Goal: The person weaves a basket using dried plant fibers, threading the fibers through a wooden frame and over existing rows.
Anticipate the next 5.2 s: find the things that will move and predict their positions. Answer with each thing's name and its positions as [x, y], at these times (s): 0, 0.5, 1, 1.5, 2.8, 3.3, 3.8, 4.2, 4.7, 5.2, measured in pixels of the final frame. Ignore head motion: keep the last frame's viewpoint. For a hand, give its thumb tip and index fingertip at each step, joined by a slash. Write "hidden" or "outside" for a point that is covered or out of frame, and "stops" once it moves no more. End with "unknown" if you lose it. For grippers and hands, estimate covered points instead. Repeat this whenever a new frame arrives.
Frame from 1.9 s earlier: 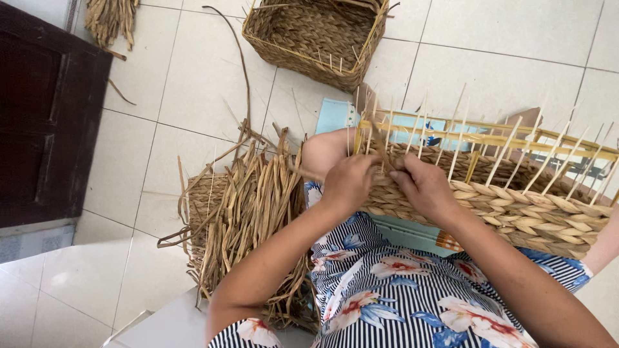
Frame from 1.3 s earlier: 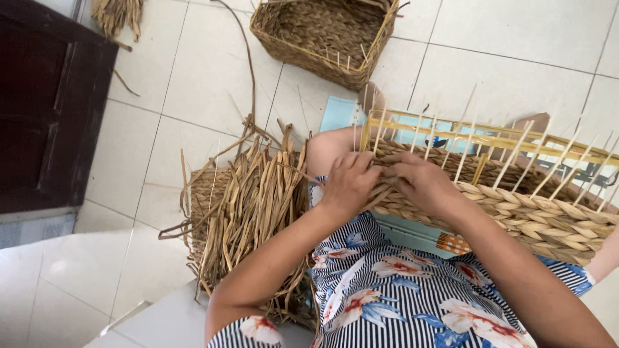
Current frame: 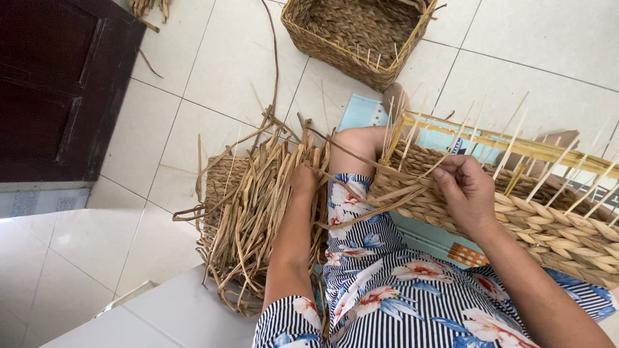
partly woven basket with yellow frame and upright sticks: [503, 198] [503, 196] [508, 196] [509, 192] [514, 204] [515, 201] [509, 202] [514, 202] [511, 199] [506, 197]
long dried fiber strand: hidden hidden [368, 144] [304, 166] [314, 180] [323, 161] [342, 98] [321, 149] [322, 166] [303, 156]
left hand: [316, 169]/[311, 169] [277, 99]/[279, 92] [326, 124]/[329, 107] [401, 178]/[404, 171] [394, 189]/[402, 176] [382, 165]/[387, 162] [400, 163]/[387, 163] [405, 174]/[404, 180] [381, 174]/[382, 161] [373, 160]/[373, 155]
right hand: [438, 172]/[442, 167] [457, 167]/[455, 159] [463, 164]/[459, 159] [419, 184]/[420, 177] [422, 170]/[423, 169] [402, 176]/[410, 169] [411, 175]/[418, 171] [401, 177]/[405, 169] [406, 162]/[402, 156] [409, 156]/[417, 153]

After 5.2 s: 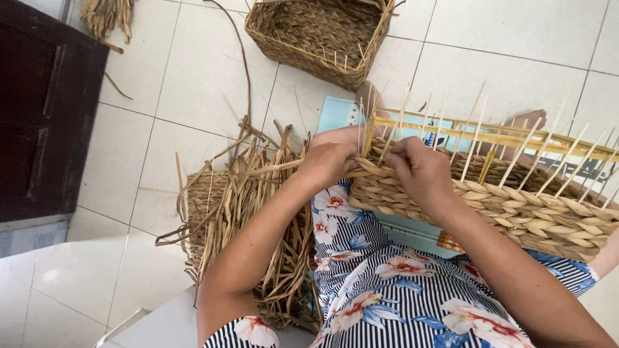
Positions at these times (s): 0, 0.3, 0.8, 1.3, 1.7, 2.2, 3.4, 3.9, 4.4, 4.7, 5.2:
partly woven basket with yellow frame and upright sticks: [486, 189] [486, 188] [485, 192] [487, 193] [490, 194] [494, 196] [492, 188] [451, 169] [447, 180] [464, 191] [461, 198]
long dried fiber strand: [282, 166] [308, 131] [357, 101] [391, 104] [347, 137] [314, 160] [286, 145] [360, 99] [465, 261] [466, 274] [471, 283]
left hand: [354, 163]/[353, 158] [361, 168]/[356, 165] [367, 150]/[370, 141] [348, 152]/[343, 147] [332, 145]/[331, 134] [275, 141]/[277, 141] [336, 155]/[339, 150] [387, 189]/[381, 176] [363, 169]/[362, 166] [382, 189]/[378, 173] [495, 237]/[505, 228]
right hand: [388, 157]/[395, 153] [367, 166]/[372, 160] [372, 159]/[376, 155] [370, 172]/[368, 158] [368, 176]/[371, 157] [374, 182]/[372, 145] [357, 166]/[365, 159] [403, 139]/[412, 139] [523, 217]/[525, 206] [534, 226]/[539, 216] [541, 239]/[546, 228]

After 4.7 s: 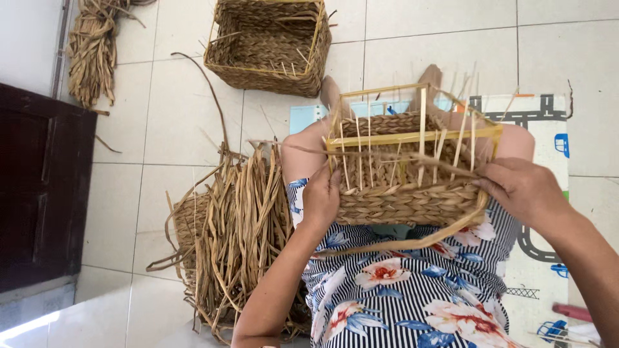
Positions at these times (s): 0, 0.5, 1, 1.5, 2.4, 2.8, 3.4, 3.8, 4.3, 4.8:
partly woven basket with yellow frame and upright sticks: [411, 159] [409, 166] [398, 167] stops
long dried fiber strand: [430, 238] [432, 243] [363, 260] [335, 227] [361, 147] [382, 137] [342, 182] [344, 181] [316, 190] [323, 215]
left hand: [338, 170]/[334, 158] [439, 192]/[446, 183] [453, 213]/[466, 201] [432, 197]/[431, 196] [434, 205]/[438, 202] [432, 166]/[443, 188] [407, 185]/[410, 177] [409, 193]/[415, 183] [397, 180]/[392, 185] [409, 192]/[409, 184]
right hand: [479, 180]/[481, 171] [483, 189]/[485, 178] [464, 187]/[465, 178] [464, 173]/[460, 166] [443, 174]/[451, 171] [455, 182]/[447, 175] [443, 170]/[439, 164] [441, 169]/[437, 165] [416, 186]/[422, 177] [435, 178]/[439, 170]

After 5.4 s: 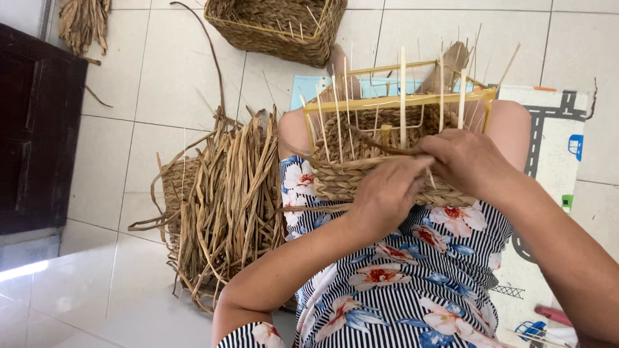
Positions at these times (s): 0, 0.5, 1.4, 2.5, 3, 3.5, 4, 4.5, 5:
long dried fiber strand: [324, 207] [313, 204] [354, 113] [314, 157] [340, 156] [311, 165] [366, 166] hidden hidden
left hand: [427, 181]/[428, 161] [403, 177]/[398, 160] [395, 150]/[393, 156] [392, 163]/[375, 159] [401, 184]/[395, 187] [374, 154]/[375, 150] [352, 166]/[350, 162] [387, 140]/[390, 125] [382, 139]/[380, 133]
right hand: [424, 159]/[424, 150] [433, 145]/[429, 139] [421, 157]/[424, 151] [414, 149]/[412, 143] [412, 149]/[417, 150] [415, 142]/[417, 136] [395, 158]/[395, 150] [401, 145]/[401, 136] [408, 162]/[396, 147]

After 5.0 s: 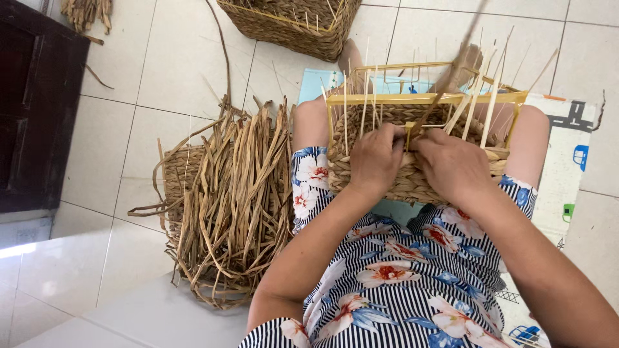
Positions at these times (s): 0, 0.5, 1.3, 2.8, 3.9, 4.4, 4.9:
partly woven basket with yellow frame and upright sticks: [422, 138] [423, 137] [429, 139] [427, 138] [439, 140] stops
long dried fiber strand: hidden hidden hidden [342, 225] [362, 209] [362, 209] hidden
wide pale dried fiber strand: hidden hidden hidden [227, 169] [356, 147] [369, 149] [321, 181]
left hand: [402, 138]/[400, 132] [397, 152]/[389, 152] [410, 155]/[405, 145] [243, 187]/[245, 193] [300, 171]/[309, 155] [303, 176]/[306, 155] [401, 171]/[397, 157]
right hand: [426, 162]/[415, 147] [422, 150]/[420, 137] [421, 156]/[424, 147] [353, 190]/[349, 183] [412, 144]/[407, 104] [489, 128]/[495, 134] [416, 179]/[419, 159]

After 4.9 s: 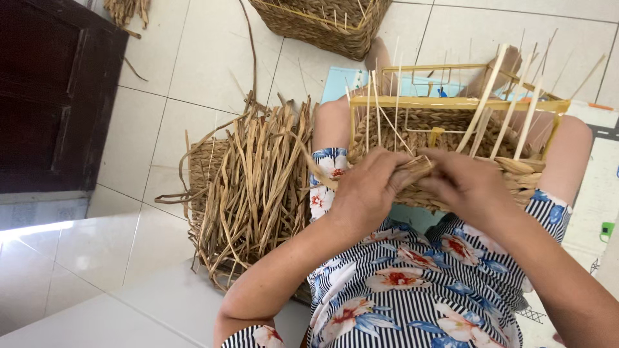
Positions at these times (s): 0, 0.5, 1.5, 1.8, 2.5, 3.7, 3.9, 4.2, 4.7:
wide pale dried fiber strand: [329, 182] [328, 175] [332, 174] [333, 153] [336, 166] [337, 170] [353, 147] [325, 172] [326, 164]
left hand: [409, 176]/[406, 161] [420, 158]/[416, 149] [421, 154]/[422, 145] [402, 166]/[408, 156] [401, 162]/[401, 154] [416, 163]/[409, 166] [423, 174]/[420, 170] [386, 154]/[389, 147] [385, 169]/[394, 161]
right hand: [427, 184]/[431, 164] [434, 183]/[433, 168] [434, 154]/[444, 152] [433, 158]/[440, 152] [447, 153]/[439, 144] [430, 155]/[433, 142] [411, 153]/[414, 147] [421, 150]/[419, 140] [423, 145]/[422, 138]

